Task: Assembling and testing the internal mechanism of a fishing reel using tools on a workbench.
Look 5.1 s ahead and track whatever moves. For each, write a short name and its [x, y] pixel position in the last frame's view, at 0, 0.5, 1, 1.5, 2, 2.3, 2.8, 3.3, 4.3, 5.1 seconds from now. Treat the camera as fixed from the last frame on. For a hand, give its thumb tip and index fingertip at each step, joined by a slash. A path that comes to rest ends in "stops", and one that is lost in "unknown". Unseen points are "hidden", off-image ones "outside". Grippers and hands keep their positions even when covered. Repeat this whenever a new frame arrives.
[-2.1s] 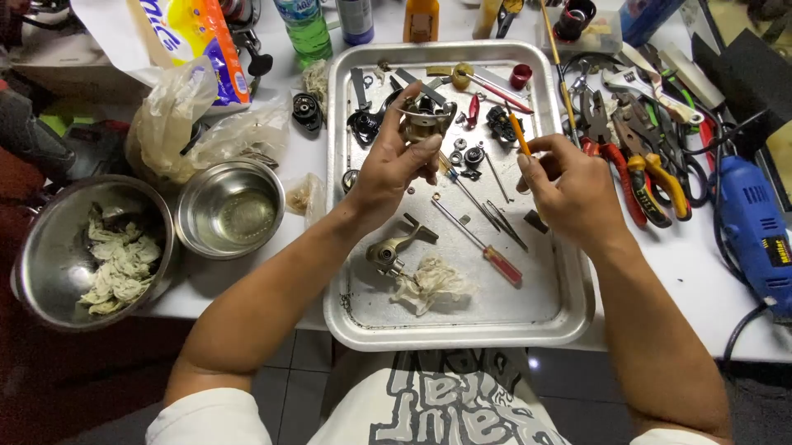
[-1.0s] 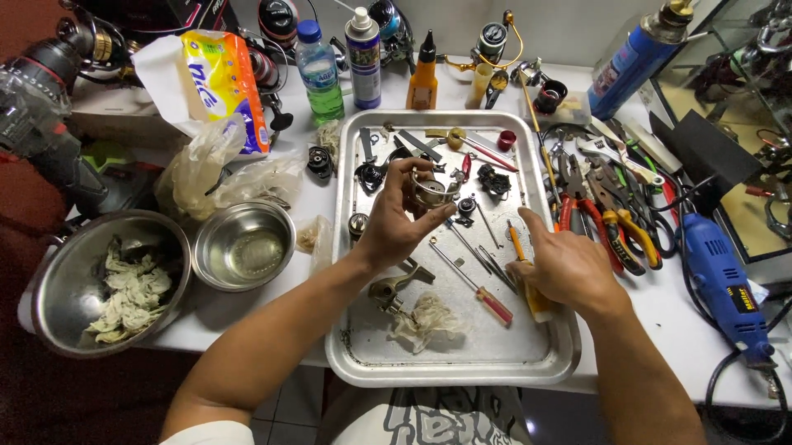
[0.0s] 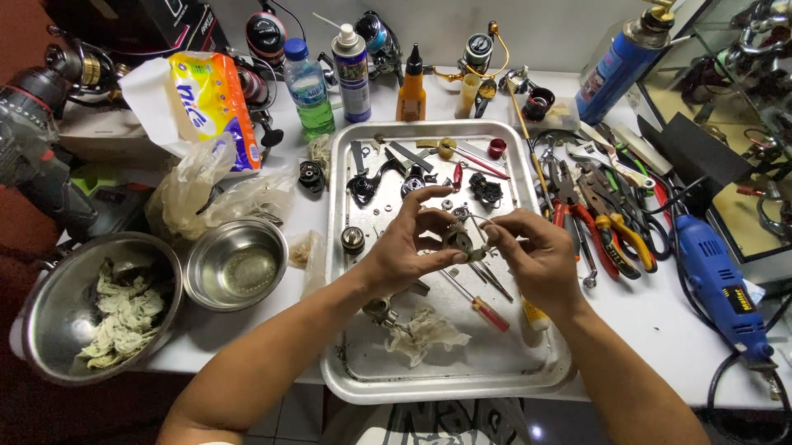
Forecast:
metal reel rotor with bail wire: [462, 236] [453, 225] [453, 227] [433, 207] [436, 212] [444, 229] [469, 248] [476, 247] [503, 225] [508, 236]
metal reel body with foot and shaft: [379, 309] [379, 309] [379, 309] [379, 309] [379, 309] [379, 309] [379, 309] [379, 309] [386, 314] [398, 300]
crumpled white tissue: [424, 335] [424, 335] [424, 335] [424, 335] [416, 336] [450, 348] stops
left hand: [463, 259]/[452, 192] [454, 242]/[434, 179] [457, 243]/[438, 178] [422, 194]/[412, 167] [423, 199]/[422, 173] [434, 215]/[434, 181] [456, 244]/[464, 211] [450, 236]/[455, 213] [436, 302]/[444, 276] [421, 263]/[419, 257]
right hand: [491, 226]/[485, 225] [471, 248]/[476, 211] [483, 229]/[477, 216] [439, 315]/[440, 271] [440, 327]/[436, 328] [457, 278]/[467, 241] [473, 277]/[483, 195] [482, 268]/[485, 194] [516, 244]/[520, 185] [534, 249]/[510, 185]

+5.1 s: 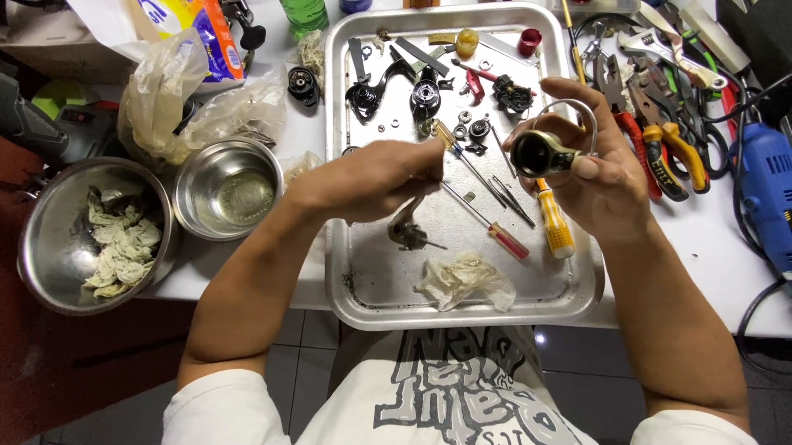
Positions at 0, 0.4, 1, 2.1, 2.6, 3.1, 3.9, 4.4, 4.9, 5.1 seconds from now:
metal reel rotor with bail wire: [541, 152] [510, 167] [488, 180] [455, 190] [458, 194] [456, 197] [461, 191] [455, 198] [468, 213] [456, 195]
metal reel body with foot and shaft: [406, 230] [420, 185] [419, 190] [424, 191] [433, 196] [433, 200] [436, 192] [434, 194] stops
left hand: [432, 188]/[429, 181] [428, 128]/[411, 129] [438, 132]/[429, 129] [437, 128]/[444, 122] [452, 158]/[460, 153] [448, 155]/[454, 147] [453, 169]/[459, 160] [453, 169]/[463, 158] [465, 194]/[465, 174] [434, 151]/[430, 129]
right hand: [573, 168]/[548, 84] [535, 179]/[518, 103] [493, 205]/[494, 120] [474, 206]/[490, 170] [464, 200]/[459, 187] [461, 207]/[459, 194] [476, 197]/[464, 170] [455, 217]/[452, 196] [467, 191]/[479, 229] [483, 178]/[485, 203]

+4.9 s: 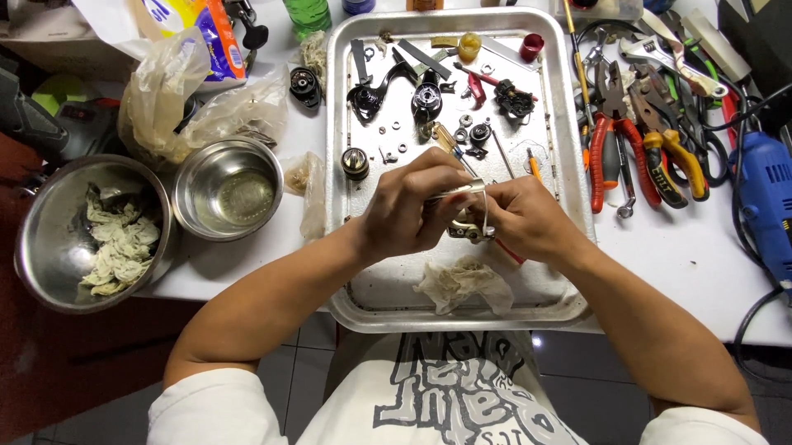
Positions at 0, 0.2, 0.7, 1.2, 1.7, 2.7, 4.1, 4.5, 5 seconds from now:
metal reel rotor with bail wire: [468, 215] [457, 198] [463, 207] [452, 200] [467, 183] [412, 151] [451, 160] stops
metal reel body with foot and shaft: [433, 199] [432, 200] [431, 200] [431, 200] [433, 183] [389, 108] [429, 135] stops
small metal nut: [460, 135] [460, 135] [460, 135] [460, 135] hidden hidden [494, 149] [481, 148] [475, 156]
left hand: [466, 196]/[467, 176] [435, 153]/[432, 131] [458, 192]/[453, 172] [436, 150]/[427, 120] [419, 119]/[436, 100] [388, 131]/[425, 99] [439, 159]/[452, 127] stops
right hand: [467, 193]/[479, 232] [484, 180]/[485, 205] [455, 209]/[467, 209] [467, 215]/[458, 178] [470, 190]/[462, 181] [456, 183]/[443, 166] [498, 164]/[511, 157] [488, 165]/[497, 159] [485, 167]/[488, 153]

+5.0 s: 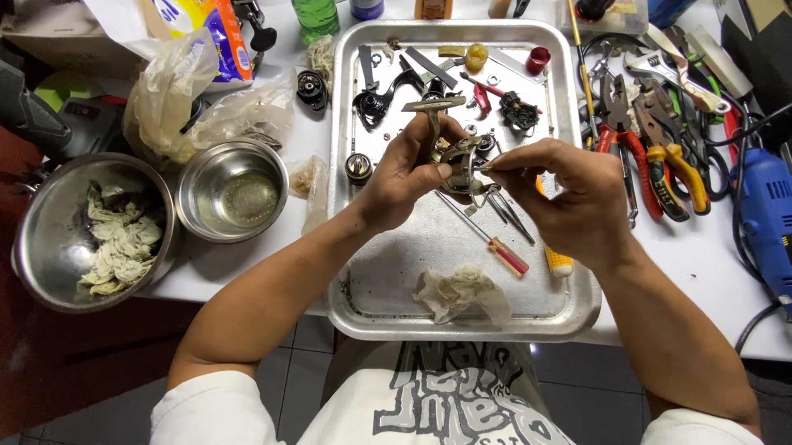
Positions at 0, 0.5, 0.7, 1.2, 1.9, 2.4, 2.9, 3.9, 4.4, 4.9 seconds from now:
metal reel body with foot and shaft: [437, 146] [438, 149] [440, 153] [440, 156] [445, 156] [446, 162] [440, 155] [446, 162] [443, 157] [443, 157]
left hand: [450, 172]/[464, 138] [460, 184]/[477, 143] [463, 188]/[478, 145] [454, 179]/[472, 144] [461, 190]/[478, 157] [455, 184]/[470, 156] [456, 179]/[471, 147] [448, 179]/[465, 151] [458, 181]/[474, 151] [458, 184]/[476, 150]
right hand: [493, 179]/[497, 165] [491, 178]/[485, 163] [484, 181]/[486, 165] [483, 184]/[484, 167] [480, 179]/[475, 178] [481, 179]/[484, 181] [478, 179]/[471, 173] [480, 181]/[483, 178] [487, 178]/[480, 165] [483, 177]/[475, 175]

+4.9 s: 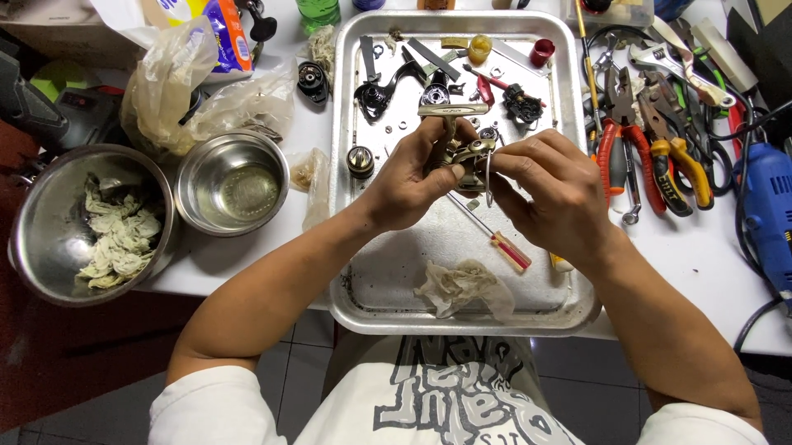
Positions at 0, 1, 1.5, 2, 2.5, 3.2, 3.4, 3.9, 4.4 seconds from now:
right hand: [487, 170]/[479, 167] [487, 170]/[483, 163] [487, 169]/[485, 170] [486, 176]/[482, 176] [487, 174]/[485, 165] [482, 174]/[480, 172] [489, 181]/[486, 185] [484, 174]/[484, 169] [483, 173]/[485, 168]

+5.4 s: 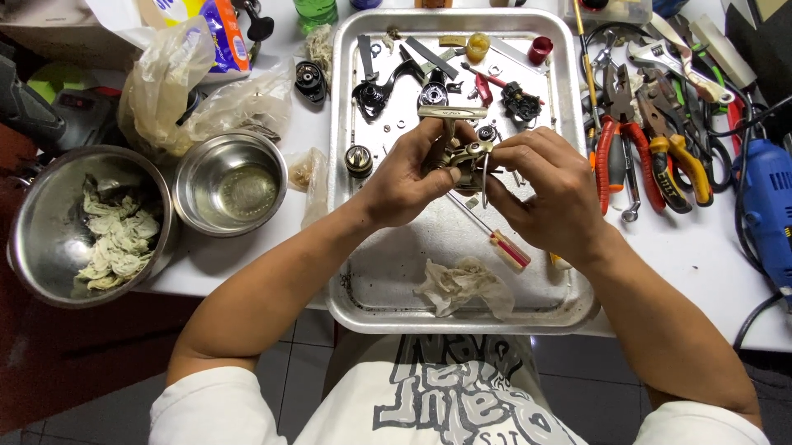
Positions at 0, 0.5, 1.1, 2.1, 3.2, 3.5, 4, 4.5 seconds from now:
metal reel rotor with bail wire: [470, 164] [451, 146] [449, 149] [474, 174] [472, 177] [469, 187] [471, 178] [467, 188]
metal reel body with foot and shaft: [445, 148] [430, 126] [424, 130] [448, 156] [449, 156] [450, 163] [448, 158] [447, 168]
left hand: [462, 181]/[481, 145] [448, 151]/[462, 114] [434, 143]/[444, 113] [462, 184]/[480, 148] [461, 177]/[478, 149] [460, 170]/[478, 143] [459, 176]/[472, 151] [463, 170]/[476, 159]
right hand: [481, 169]/[483, 165] [506, 155]/[507, 141] [478, 250]/[479, 246] [485, 179]/[488, 171] [489, 177]/[484, 176] [483, 187]/[476, 188] [483, 181]/[482, 175] [478, 187]/[476, 185]

